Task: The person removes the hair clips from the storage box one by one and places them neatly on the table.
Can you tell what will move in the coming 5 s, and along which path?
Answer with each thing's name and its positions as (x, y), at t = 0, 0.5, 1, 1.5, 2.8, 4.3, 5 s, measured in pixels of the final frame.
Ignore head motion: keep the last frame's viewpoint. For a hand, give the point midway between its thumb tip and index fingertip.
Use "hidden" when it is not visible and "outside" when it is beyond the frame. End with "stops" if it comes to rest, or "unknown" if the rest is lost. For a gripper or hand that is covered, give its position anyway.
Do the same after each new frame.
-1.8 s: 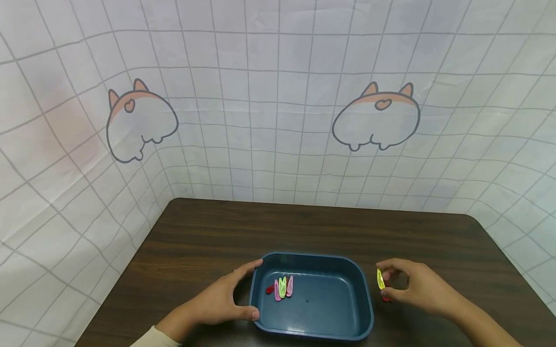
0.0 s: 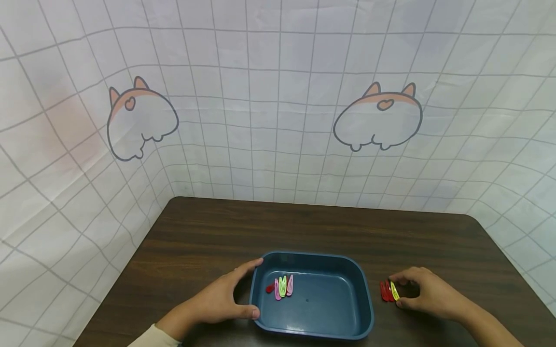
right hand: (386, 287) (386, 285) (378, 266) (359, 262) (327, 264) (296, 276) (290, 277)

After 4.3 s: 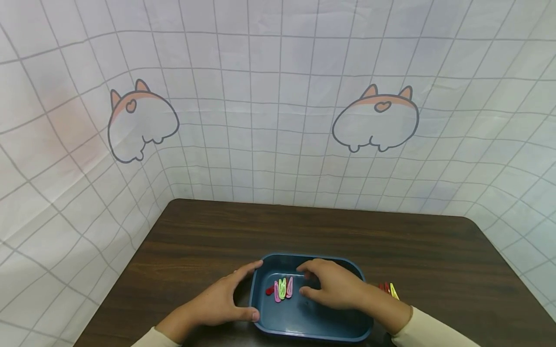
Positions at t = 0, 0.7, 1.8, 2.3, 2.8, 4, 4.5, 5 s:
light pink hair clip: (289, 287) (289, 287) (291, 285) (290, 285) (293, 286) (293, 286) (294, 286) (300, 282)

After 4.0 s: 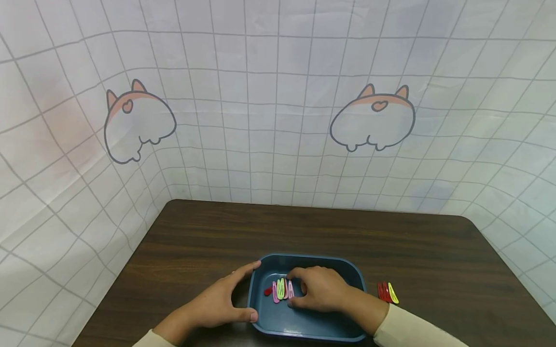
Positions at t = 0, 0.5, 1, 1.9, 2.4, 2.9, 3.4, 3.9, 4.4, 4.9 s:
light pink hair clip: (290, 289) (292, 289) (298, 285) (320, 281) (338, 278) (352, 276) (367, 275) (381, 276) (391, 280) (397, 287)
right hand: (287, 286) (288, 286) (293, 281) (315, 277) (331, 274) (345, 273) (360, 271) (373, 271) (382, 274) (388, 282)

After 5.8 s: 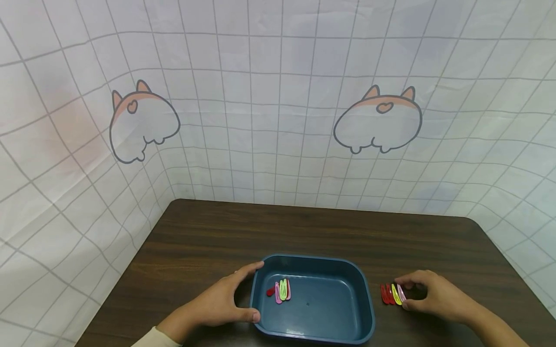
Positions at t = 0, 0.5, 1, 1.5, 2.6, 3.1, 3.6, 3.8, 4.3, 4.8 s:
right hand: (392, 288) (391, 289) (388, 280) (373, 266) (339, 266) (326, 270) (316, 272) (314, 273) (305, 273) (297, 276)

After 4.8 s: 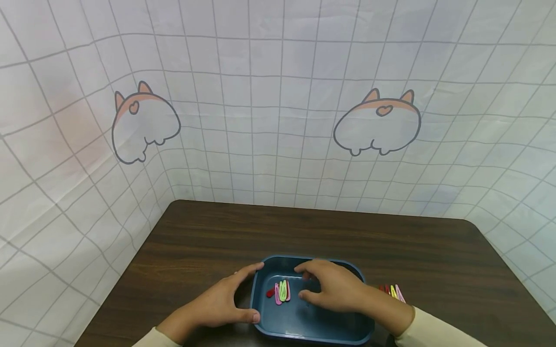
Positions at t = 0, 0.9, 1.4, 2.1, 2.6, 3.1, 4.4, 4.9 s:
right hand: (296, 278) (285, 284) (283, 286) (281, 286) stops

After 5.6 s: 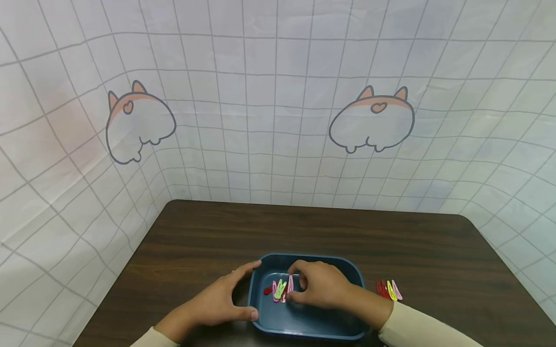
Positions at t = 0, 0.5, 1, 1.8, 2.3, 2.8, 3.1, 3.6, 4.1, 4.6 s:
light pink hair clip: (290, 284) (304, 283) (317, 281) (344, 271) (359, 273) (373, 274) (383, 274) (393, 279) (400, 285) (402, 289)
right hand: (288, 281) (300, 278) (313, 277) (338, 268) (353, 269) (366, 270) (376, 270) (385, 274) (392, 279) (394, 283)

